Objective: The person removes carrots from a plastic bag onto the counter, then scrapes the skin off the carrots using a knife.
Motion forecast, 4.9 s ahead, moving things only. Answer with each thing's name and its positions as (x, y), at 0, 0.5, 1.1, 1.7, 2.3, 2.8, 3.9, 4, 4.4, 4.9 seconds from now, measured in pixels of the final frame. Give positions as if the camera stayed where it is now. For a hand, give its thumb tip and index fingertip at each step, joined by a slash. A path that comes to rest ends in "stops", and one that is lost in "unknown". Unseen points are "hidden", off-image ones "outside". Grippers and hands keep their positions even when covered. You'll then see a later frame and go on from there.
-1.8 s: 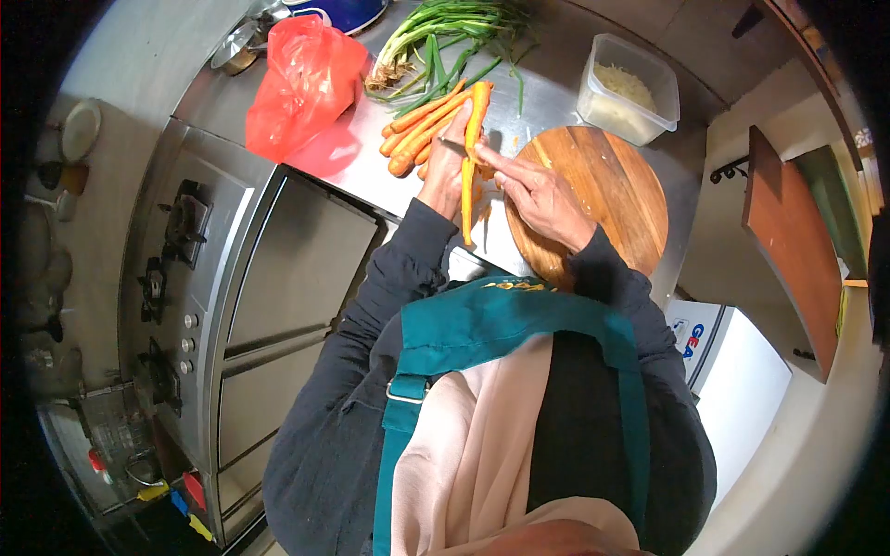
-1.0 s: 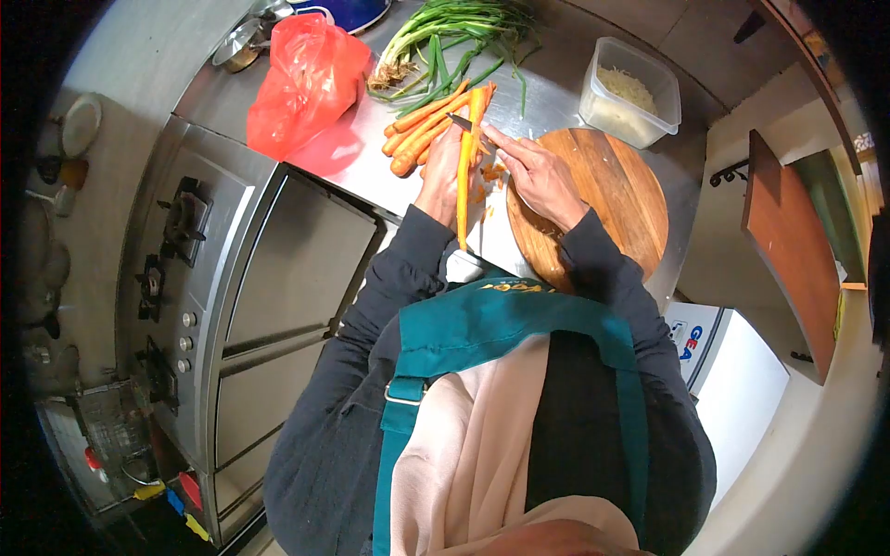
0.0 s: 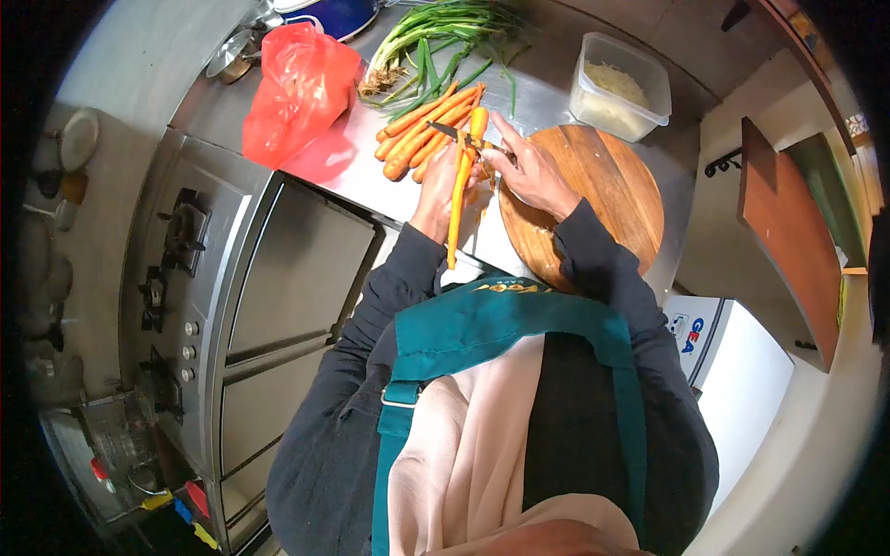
long thin carrot: (460, 183) (454, 189) (452, 182) (451, 179) (449, 184) (448, 153) (449, 162) (450, 165) (452, 170) (457, 183)
kitchen knife with black handle: (485, 147) (498, 131) (482, 141) (490, 136) (494, 143) (469, 188) (474, 168) (479, 160) (485, 146) (492, 149)
left hand: (457, 135)/(471, 147) (455, 137)/(468, 147) (458, 141)/(468, 150) (456, 138)/(468, 147) (444, 136)/(460, 145) (439, 104)/(454, 117) (442, 104)/(457, 122) (442, 109)/(456, 130) (448, 119)/(467, 128) (459, 138)/(468, 147)
right hand: (488, 156)/(499, 114) (494, 141)/(494, 108) (486, 148)/(493, 123) (491, 140)/(493, 123) (496, 148)/(482, 126) (483, 200)/(463, 175) (486, 180)/(468, 151) (486, 170)/(469, 140) (494, 155)/(477, 125) (498, 156)/(488, 121)

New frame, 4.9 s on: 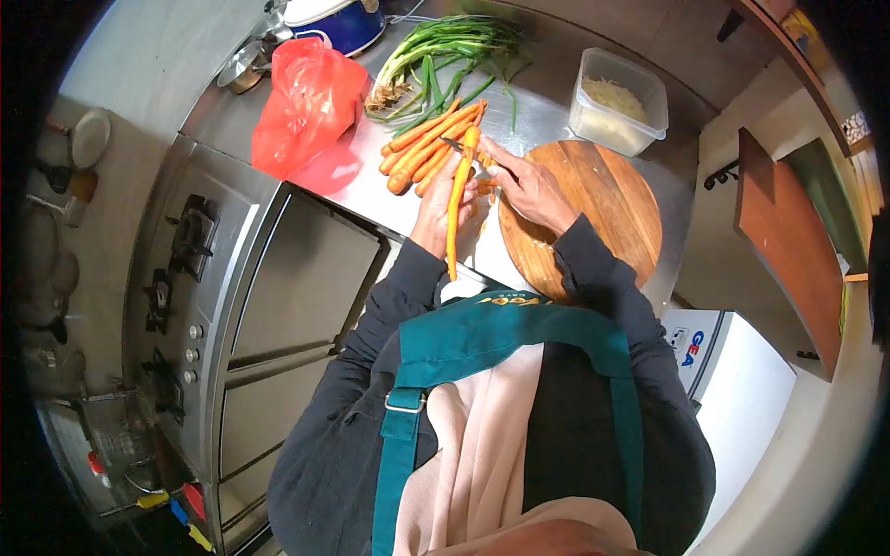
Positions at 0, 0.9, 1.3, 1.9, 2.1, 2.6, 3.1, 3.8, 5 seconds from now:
long thin carrot: (456, 197) (456, 201) (453, 204) (453, 204) (455, 207) (453, 209) (438, 188) (452, 173) (456, 173)
kitchen knife with black handle: (489, 164) (493, 148) (490, 146) (494, 143) (501, 141) (494, 145) (474, 194) (469, 195) (479, 178)
left hand: (458, 153)/(467, 162) (460, 154)/(473, 167) (460, 155)/(471, 162) (459, 153)/(473, 161) (463, 154)/(475, 159) (462, 157)/(473, 158) (436, 142)/(458, 151) (447, 118)/(465, 136) (446, 118)/(462, 125)
right hand: (495, 171)/(486, 137) (488, 159)/(494, 126) (483, 157)/(489, 124) (488, 152)/(489, 130) (494, 148)/(492, 129) (486, 153)/(485, 133) (484, 205)/(466, 180) (481, 204)/(462, 177) (490, 186)/(471, 157)

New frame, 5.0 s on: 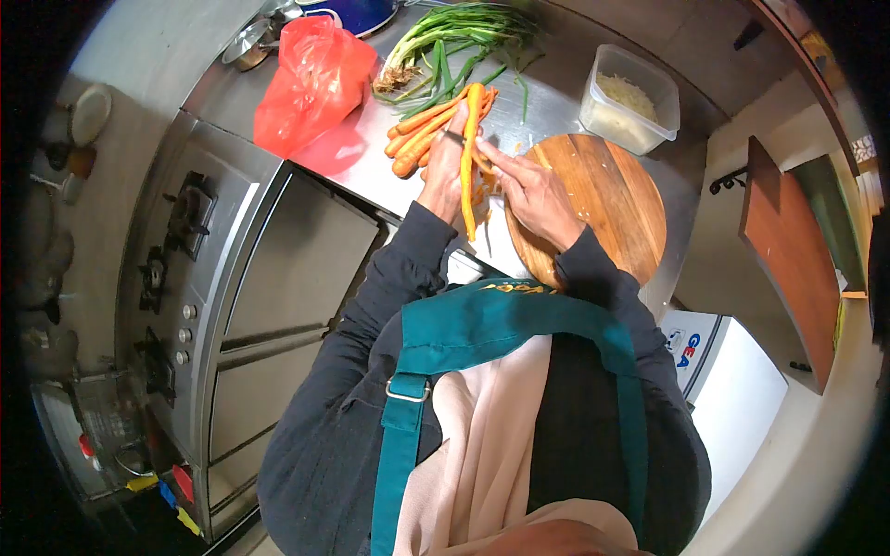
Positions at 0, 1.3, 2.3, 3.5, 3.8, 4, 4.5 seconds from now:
long thin carrot: (466, 158) (465, 171) (462, 188) (457, 170) (466, 154) (469, 156) (460, 153)
kitchen knife with black handle: (491, 165) (495, 147) (483, 149) (493, 171) (485, 198) (500, 174) (483, 184)
left hand: (459, 102)/(475, 111) (460, 121)/(479, 129) (465, 139)/(480, 148) (457, 119)/(472, 136) (463, 103)/(476, 129) (459, 99)/(479, 126) (455, 97)/(473, 118)
right hand: (501, 174)/(483, 143) (503, 154)/(487, 123) (488, 148)/(496, 116) (500, 168)/(490, 136) (493, 206)/(469, 179) (506, 180)/(491, 151) (493, 197)/(471, 170)

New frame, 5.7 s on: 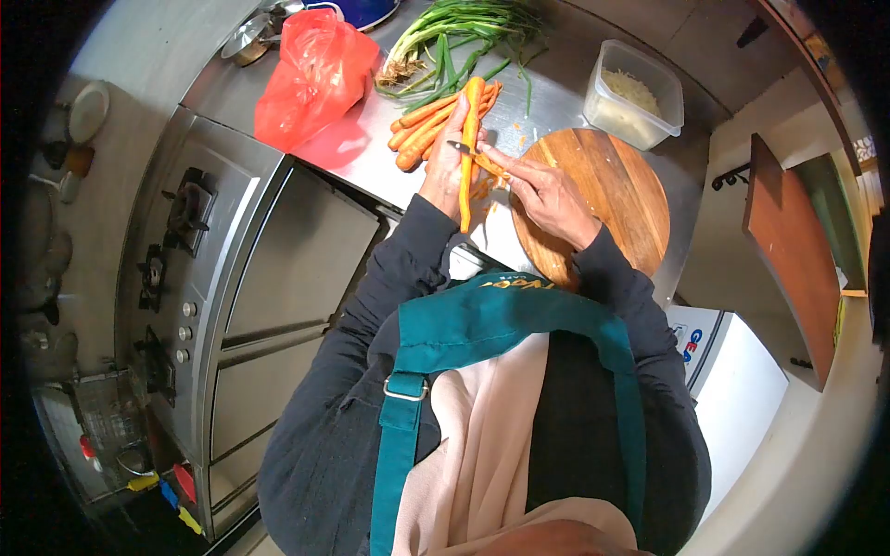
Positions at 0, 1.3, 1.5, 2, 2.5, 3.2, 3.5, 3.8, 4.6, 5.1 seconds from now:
long thin carrot: (467, 153) (474, 158) (474, 161) (473, 163) (477, 168) (472, 175) (472, 177) (473, 180) (469, 158) (469, 155)
kitchen knife with black handle: (499, 171) (514, 150) (515, 152) (519, 143) (503, 150) (509, 135) (512, 123) (519, 121) (487, 186) (492, 177)
left hand: (460, 95)/(476, 117) (470, 103)/(485, 121) (471, 107)/(488, 129) (470, 112)/(492, 129) (476, 112)/(498, 137) (475, 131)/(491, 150) (475, 125)/(493, 148) (480, 122)/(491, 148) (471, 111)/(482, 132) (472, 105)/(485, 130)
right hand: (511, 185)/(488, 157) (522, 162)/(506, 133) (524, 160)/(509, 130) (522, 151)/(511, 114) (499, 151)/(517, 102) (500, 143)/(509, 104) (505, 131)/(510, 102) (508, 127)/(510, 104) (498, 191)/(486, 160) (501, 185)/(482, 160)

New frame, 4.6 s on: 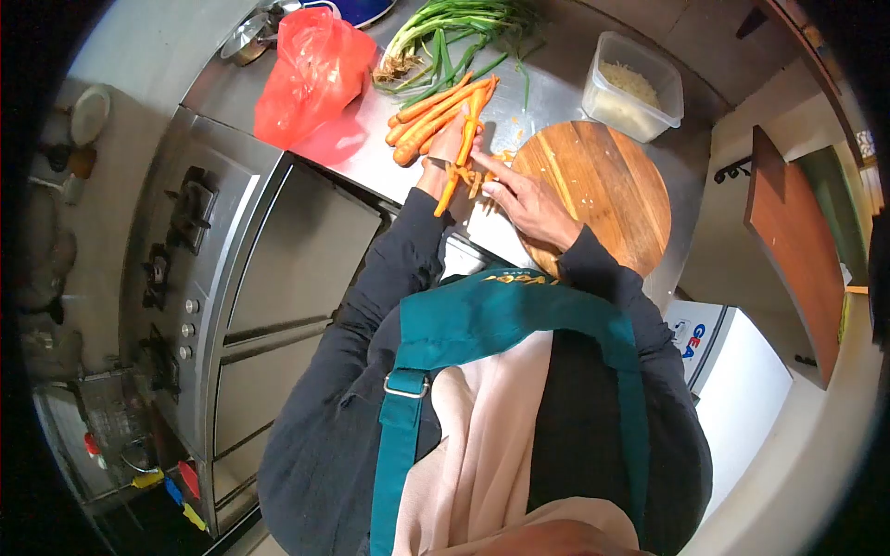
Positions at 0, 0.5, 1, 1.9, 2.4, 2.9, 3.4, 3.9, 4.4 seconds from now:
long thin carrot: (464, 152) (464, 149) (461, 153) (464, 163) (471, 167) (468, 173) stops
kitchen knife with black handle: (481, 179) (486, 169) (494, 149) (495, 145) (498, 142) (511, 124) (496, 129) (513, 113) (513, 115)
left hand: (466, 105)/(477, 125) (466, 99)/(480, 123) (464, 109)/(477, 128) (464, 114)/(479, 134) (471, 123)/(487, 141) (472, 131)/(485, 140) (472, 129)/(481, 136) stops
right hand: (492, 184)/(480, 153) (496, 178)/(476, 153) (502, 155)/(488, 128) (497, 149)/(486, 116) (498, 147)/(508, 104) (503, 134)/(512, 99) (496, 131)/(499, 106) (507, 120)/(508, 102) (507, 119)/(503, 104)

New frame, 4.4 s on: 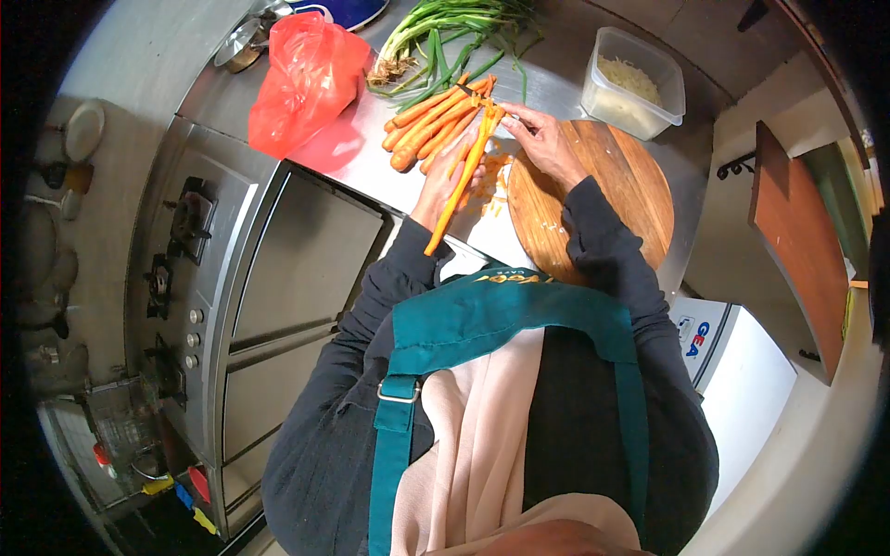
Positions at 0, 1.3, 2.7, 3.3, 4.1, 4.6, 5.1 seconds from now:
long thin carrot: (464, 181) (462, 185) (445, 174) (427, 175) (613, 193) (613, 210) (609, 210)
kitchen knife with black handle: (510, 118) (517, 123) (512, 168) (497, 167) (645, 208) (642, 218) (528, 179)
left hand: (470, 136)/(482, 137) (475, 137)/(484, 140) (462, 136)/(478, 154) (403, 119)/(429, 129) (481, 121)/(482, 123) (497, 165)/(506, 150) (429, 141)/(423, 131)
right hand: (505, 123)/(499, 107) (513, 125)/(507, 102) (496, 131)/(496, 150) (475, 140)/(486, 164) (616, 207)/(620, 193) (626, 218)/(629, 216) (506, 171)/(509, 142)

